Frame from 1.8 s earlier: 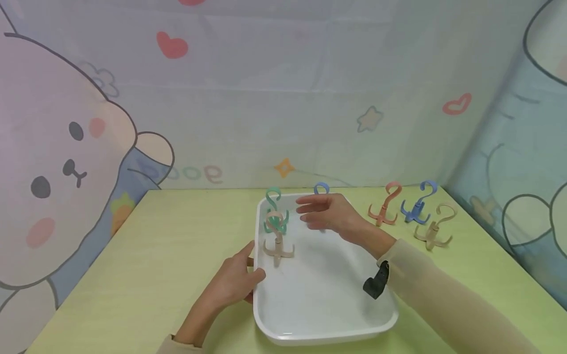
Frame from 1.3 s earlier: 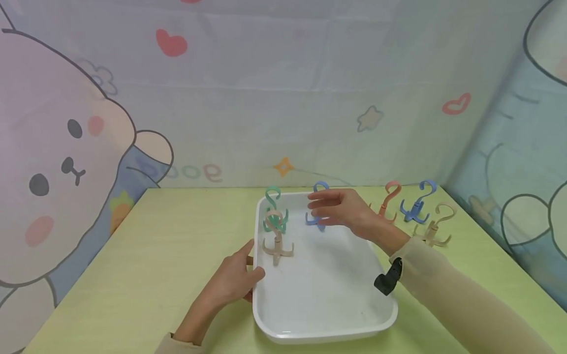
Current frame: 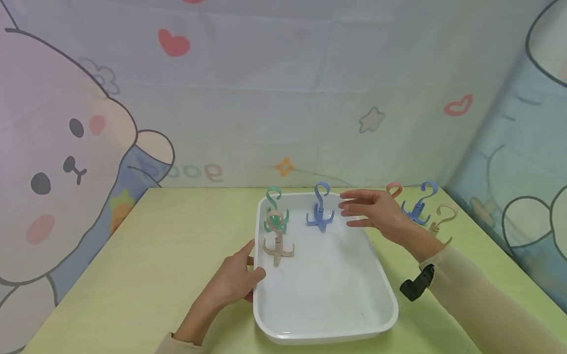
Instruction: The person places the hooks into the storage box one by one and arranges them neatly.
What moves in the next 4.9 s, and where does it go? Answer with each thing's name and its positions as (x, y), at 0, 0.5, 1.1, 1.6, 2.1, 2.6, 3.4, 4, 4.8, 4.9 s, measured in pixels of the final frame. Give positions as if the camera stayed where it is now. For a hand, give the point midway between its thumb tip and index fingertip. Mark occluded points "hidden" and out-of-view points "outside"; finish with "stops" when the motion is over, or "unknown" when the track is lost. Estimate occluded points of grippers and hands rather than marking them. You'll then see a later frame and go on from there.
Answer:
right hand: (338, 200) (345, 201) (356, 202) (363, 203) (369, 207) (376, 209) (392, 214) (404, 213) (419, 216) (421, 217)

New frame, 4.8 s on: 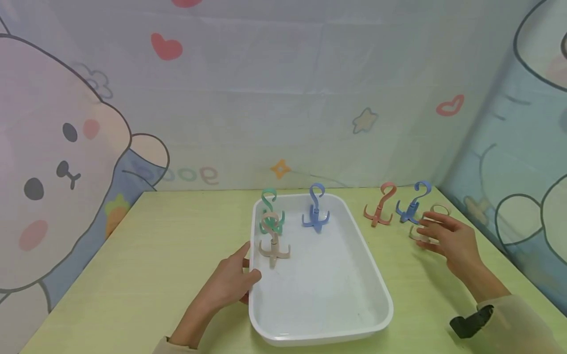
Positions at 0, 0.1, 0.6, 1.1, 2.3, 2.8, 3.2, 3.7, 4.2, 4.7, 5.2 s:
beige four-prong hook: (429, 228) (429, 228) (429, 228) (429, 228) (429, 228) (431, 227) (429, 227) (424, 230) (415, 232) (405, 230) (399, 228)
right hand: (413, 215) (415, 216) (427, 217) (434, 217) (430, 209) (423, 208) (417, 207) (417, 208) (412, 210) (403, 206) (397, 205)

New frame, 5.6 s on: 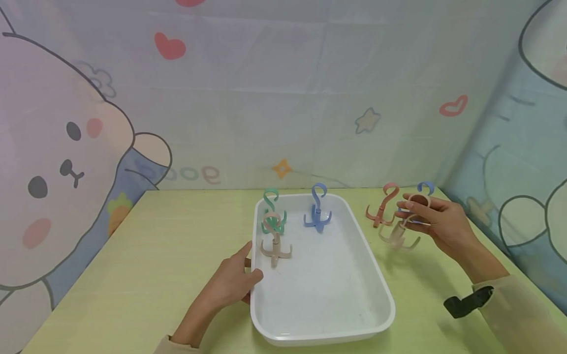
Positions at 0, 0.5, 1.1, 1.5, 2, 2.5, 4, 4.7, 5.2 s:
beige four-prong hook: (400, 227) (393, 224) (382, 222) (372, 221) (360, 222) (348, 221) (322, 226) (319, 230) (317, 234)
right hand: (397, 202) (389, 199) (376, 196) (366, 195) (354, 198) (339, 196) (313, 203) (309, 212) (308, 213)

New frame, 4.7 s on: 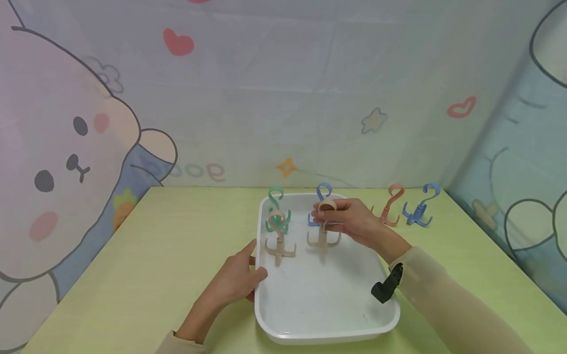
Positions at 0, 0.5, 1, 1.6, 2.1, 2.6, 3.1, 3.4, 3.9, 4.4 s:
right hand: (314, 211) (312, 212) (312, 215) (312, 215) (313, 215) (315, 206) (330, 195) (343, 190) (363, 191) (371, 193)

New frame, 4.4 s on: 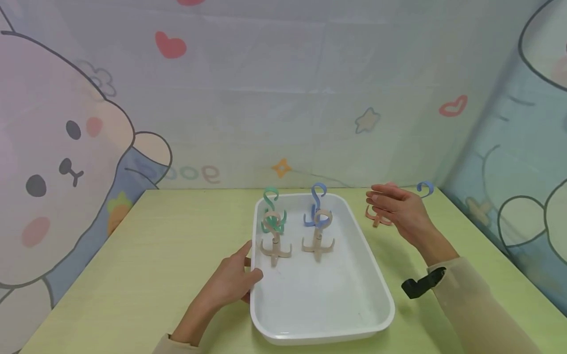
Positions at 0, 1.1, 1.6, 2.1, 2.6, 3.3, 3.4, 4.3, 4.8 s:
right hand: (365, 192) (381, 190) (386, 191) (388, 191) (391, 190) (387, 189) (386, 190) (376, 185) (371, 188)

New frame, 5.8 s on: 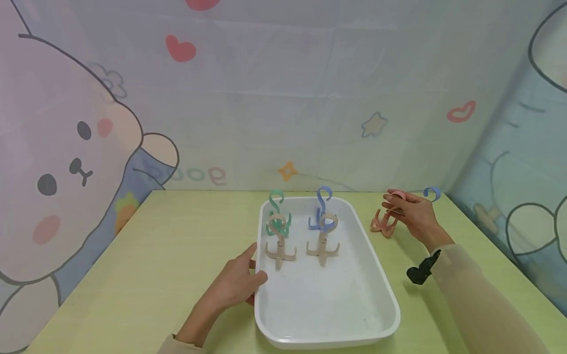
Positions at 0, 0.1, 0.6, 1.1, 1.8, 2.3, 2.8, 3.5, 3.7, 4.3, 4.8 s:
pink four-prong hook: (387, 215) (387, 215) (387, 217) (388, 218) (391, 216) (390, 214) (388, 212) (380, 216) (378, 219) (367, 226) (357, 230)
right hand: (380, 193) (380, 193) (383, 194) (384, 194) (386, 190) (387, 186) (382, 185) (374, 188) (371, 189) (360, 195) (348, 199)

